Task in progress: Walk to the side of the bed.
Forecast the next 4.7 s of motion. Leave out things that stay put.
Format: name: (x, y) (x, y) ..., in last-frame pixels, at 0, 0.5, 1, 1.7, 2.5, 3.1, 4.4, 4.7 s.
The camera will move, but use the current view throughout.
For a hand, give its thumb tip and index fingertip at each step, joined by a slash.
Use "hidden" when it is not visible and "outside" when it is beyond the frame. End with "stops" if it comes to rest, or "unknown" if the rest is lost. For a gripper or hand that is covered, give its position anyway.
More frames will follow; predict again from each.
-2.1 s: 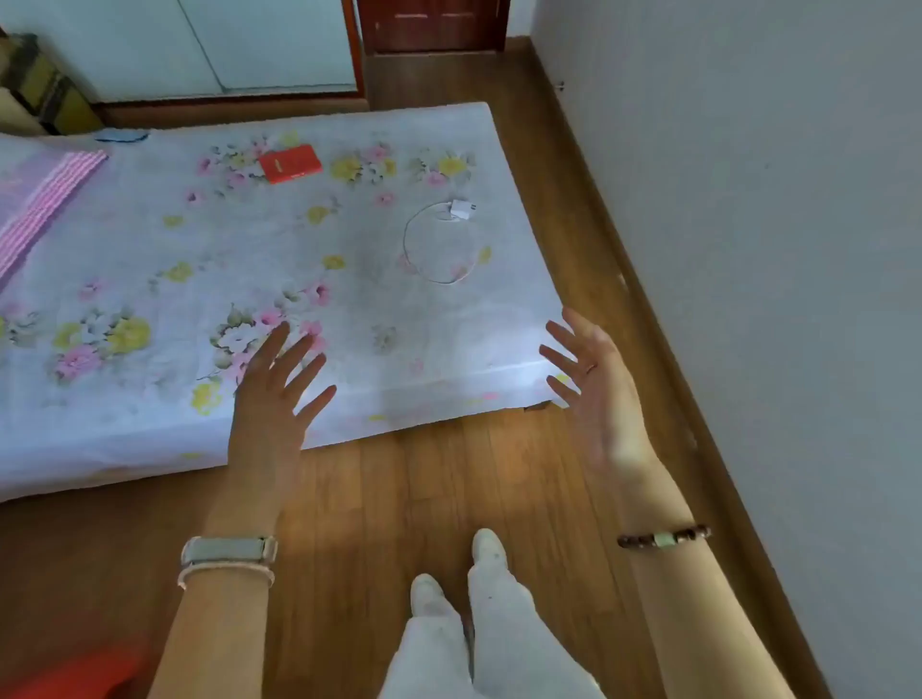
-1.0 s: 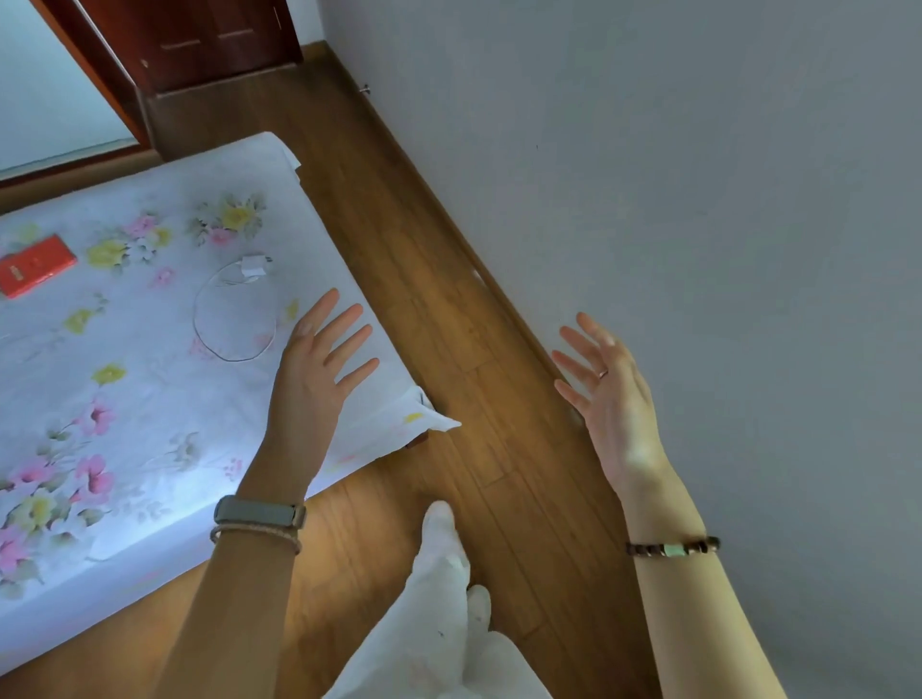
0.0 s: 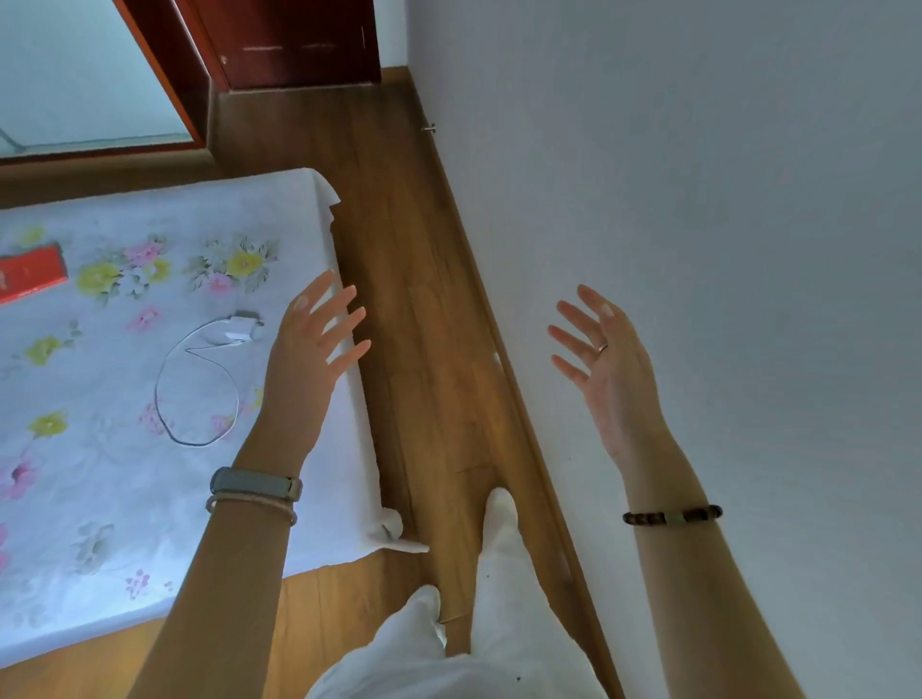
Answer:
left hand: (295, 313)/(328, 288) (327, 216)/(335, 198) (280, 82)/(287, 79) outside outside outside outside outside
right hand: (600, 305)/(577, 288) (563, 163)/(539, 158) (472, 63)/(451, 64) outside outside outside outside outside

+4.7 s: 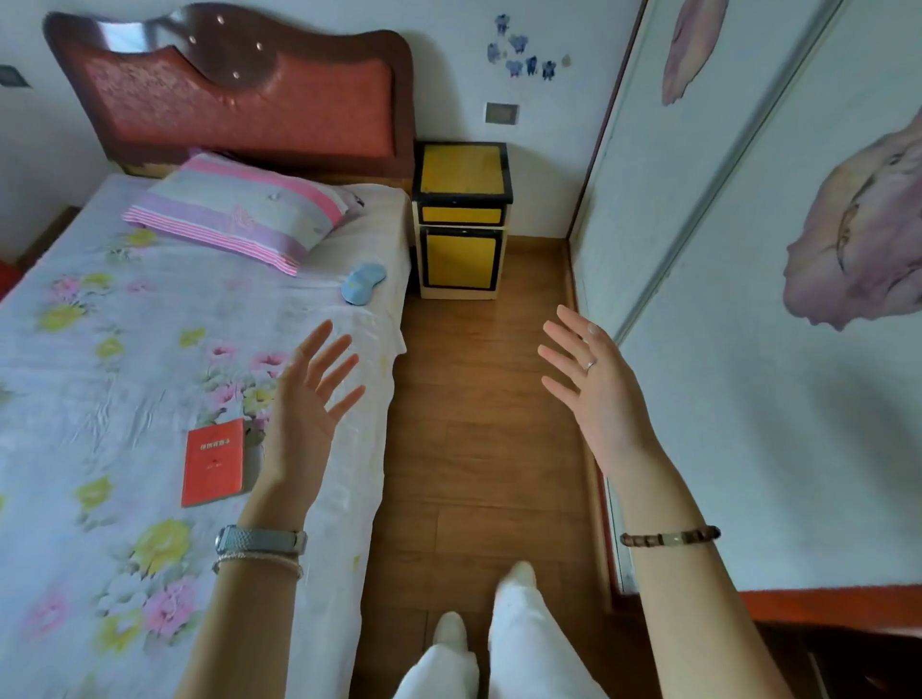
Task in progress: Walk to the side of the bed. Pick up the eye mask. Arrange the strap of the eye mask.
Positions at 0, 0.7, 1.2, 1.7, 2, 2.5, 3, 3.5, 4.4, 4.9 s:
light blue eye mask with black strap: (363, 282) (363, 282) (363, 282) (363, 282) (363, 282) (363, 282) (361, 284) (353, 267) (275, 132) (284, 109)
left hand: (299, 349)/(331, 320) (336, 195)/(346, 189) (309, 154)/(317, 156) (290, 147)/(296, 154) (298, 194)/(301, 196) (335, 268)/(332, 274) (354, 288)/(341, 290) (342, 270)/(339, 268) (256, 135)/(274, 131) (264, 99)/(272, 106)
right hand: (585, 324)/(556, 306) (523, 140)/(502, 137) (445, 120)/(430, 120) (385, 113)/(377, 122) (365, 154)/(359, 159) (364, 226)/(363, 230) (372, 263)/(363, 257) (365, 247)/(362, 243) (280, 94)/(276, 100) (286, 79)/(279, 74)

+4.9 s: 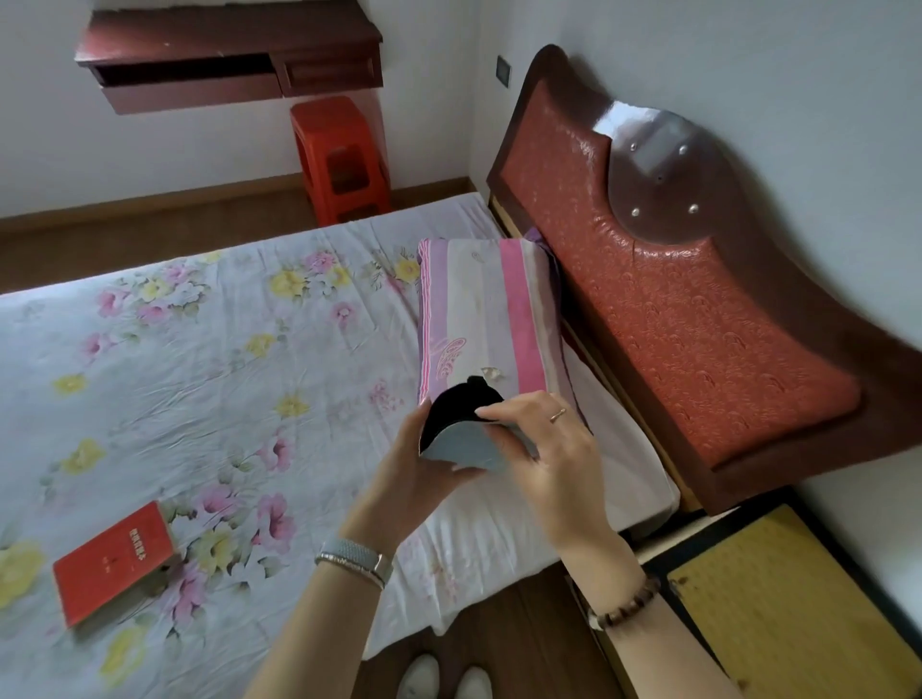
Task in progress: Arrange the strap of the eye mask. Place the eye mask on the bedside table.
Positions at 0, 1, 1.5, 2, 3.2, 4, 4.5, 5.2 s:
light blue eye mask with black strap: (468, 428) (463, 494) (441, 487) (428, 498) (425, 490) (491, 496) (593, 517) (762, 639)
left hand: (440, 400)/(476, 394) (454, 499)/(466, 454) (433, 496)/(451, 468) (417, 502)/(443, 480) (439, 510)/(428, 471) (470, 479)/(486, 459) (572, 495)/(577, 485) (736, 606)/(739, 591)
right hand: (491, 421)/(489, 406) (493, 468)/(474, 450) (470, 431)/(460, 431) (509, 393)/(478, 428) (432, 498)/(435, 483) (534, 483)/(527, 470) (628, 522)/(638, 498) (805, 668)/(815, 651)

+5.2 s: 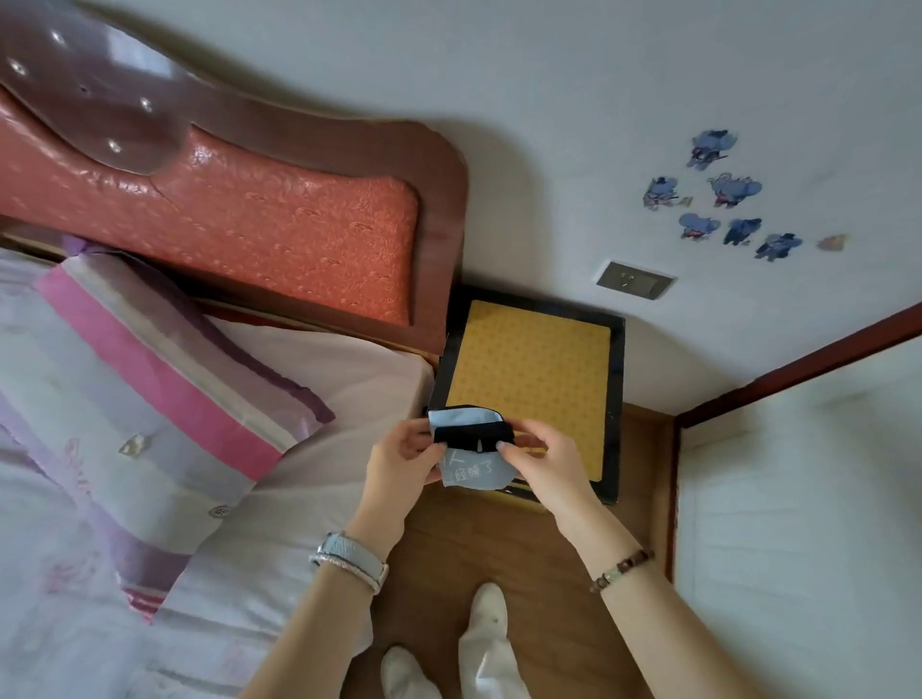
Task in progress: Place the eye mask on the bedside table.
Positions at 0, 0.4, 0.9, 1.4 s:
light blue eye mask with black strap: (473, 447) (467, 386) (463, 376) (464, 371)
left hand: (438, 446)/(436, 429) (441, 383)/(436, 372) (441, 368)/(440, 360) (425, 362)/(429, 351)
right hand: (501, 441)/(503, 418) (488, 379)/(495, 368) (484, 377)/(488, 369) (481, 371)/(491, 361)

